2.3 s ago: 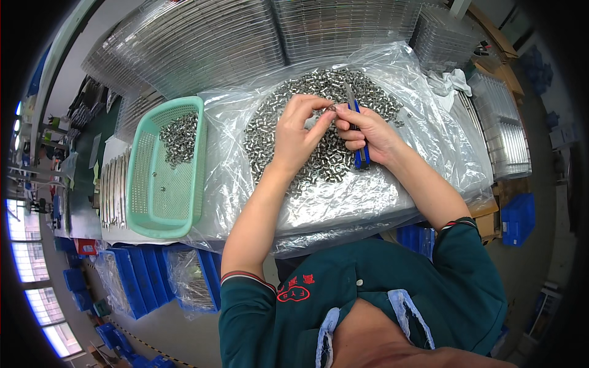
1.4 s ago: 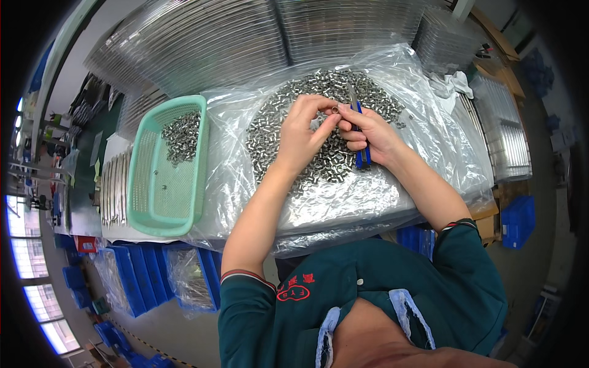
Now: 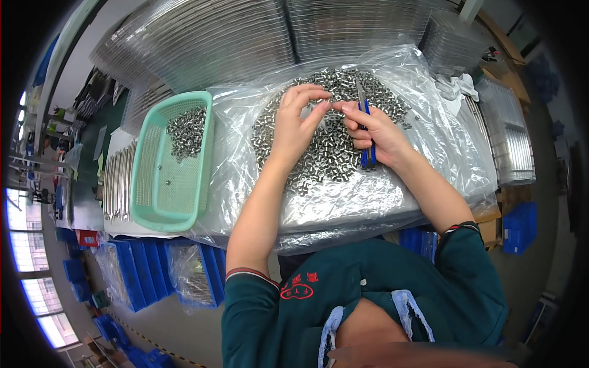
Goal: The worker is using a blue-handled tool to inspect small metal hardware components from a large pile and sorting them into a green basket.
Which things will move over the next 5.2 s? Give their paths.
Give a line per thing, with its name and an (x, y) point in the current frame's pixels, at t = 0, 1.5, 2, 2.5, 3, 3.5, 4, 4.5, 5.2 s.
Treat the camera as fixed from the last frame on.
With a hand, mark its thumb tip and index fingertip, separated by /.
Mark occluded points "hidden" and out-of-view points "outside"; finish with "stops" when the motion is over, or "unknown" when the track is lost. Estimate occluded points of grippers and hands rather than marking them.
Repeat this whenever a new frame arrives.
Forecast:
small silver metal fitting: (331, 100) (341, 109) (341, 109) (341, 109) hidden hidden hidden hidden hidden
left hand: (326, 108)/(326, 99) (339, 117)/(337, 105) (337, 114)/(336, 102) (338, 116)/(335, 104) (226, 88)/(240, 80) (290, 117)/(288, 109) (337, 116)/(336, 108) (330, 110)/(326, 103) (337, 115)/(334, 105)

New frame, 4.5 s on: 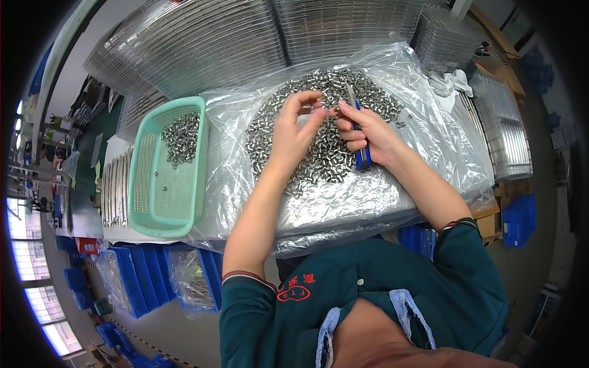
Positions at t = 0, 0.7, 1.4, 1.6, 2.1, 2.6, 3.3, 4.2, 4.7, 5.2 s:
blue-handled utility knife: (358, 127) (358, 127) (359, 127) (359, 127) (356, 113) (353, 115) (361, 121) (358, 127) stops
small silver metal fitting: (330, 109) (334, 110) (333, 107) (332, 108) (318, 99) (319, 101) (319, 107) hidden hidden hidden
left hand: (323, 111)/(319, 105) (330, 116)/(328, 106) (330, 115)/(329, 105) (328, 113)/(328, 105) (317, 105)/(315, 95) (316, 105)/(317, 96) (315, 107)/(313, 87) (226, 90)/(238, 82) (284, 116)/(280, 111) (320, 107)/(323, 100)
right hand: (341, 104)/(331, 115) (340, 106)/(339, 116) (340, 108)/(340, 115) (340, 108)/(339, 114) (342, 109)/(339, 97) (339, 115)/(339, 103) (342, 104)/(334, 111) (339, 111)/(323, 114) (340, 109)/(325, 112) (338, 113)/(328, 117)

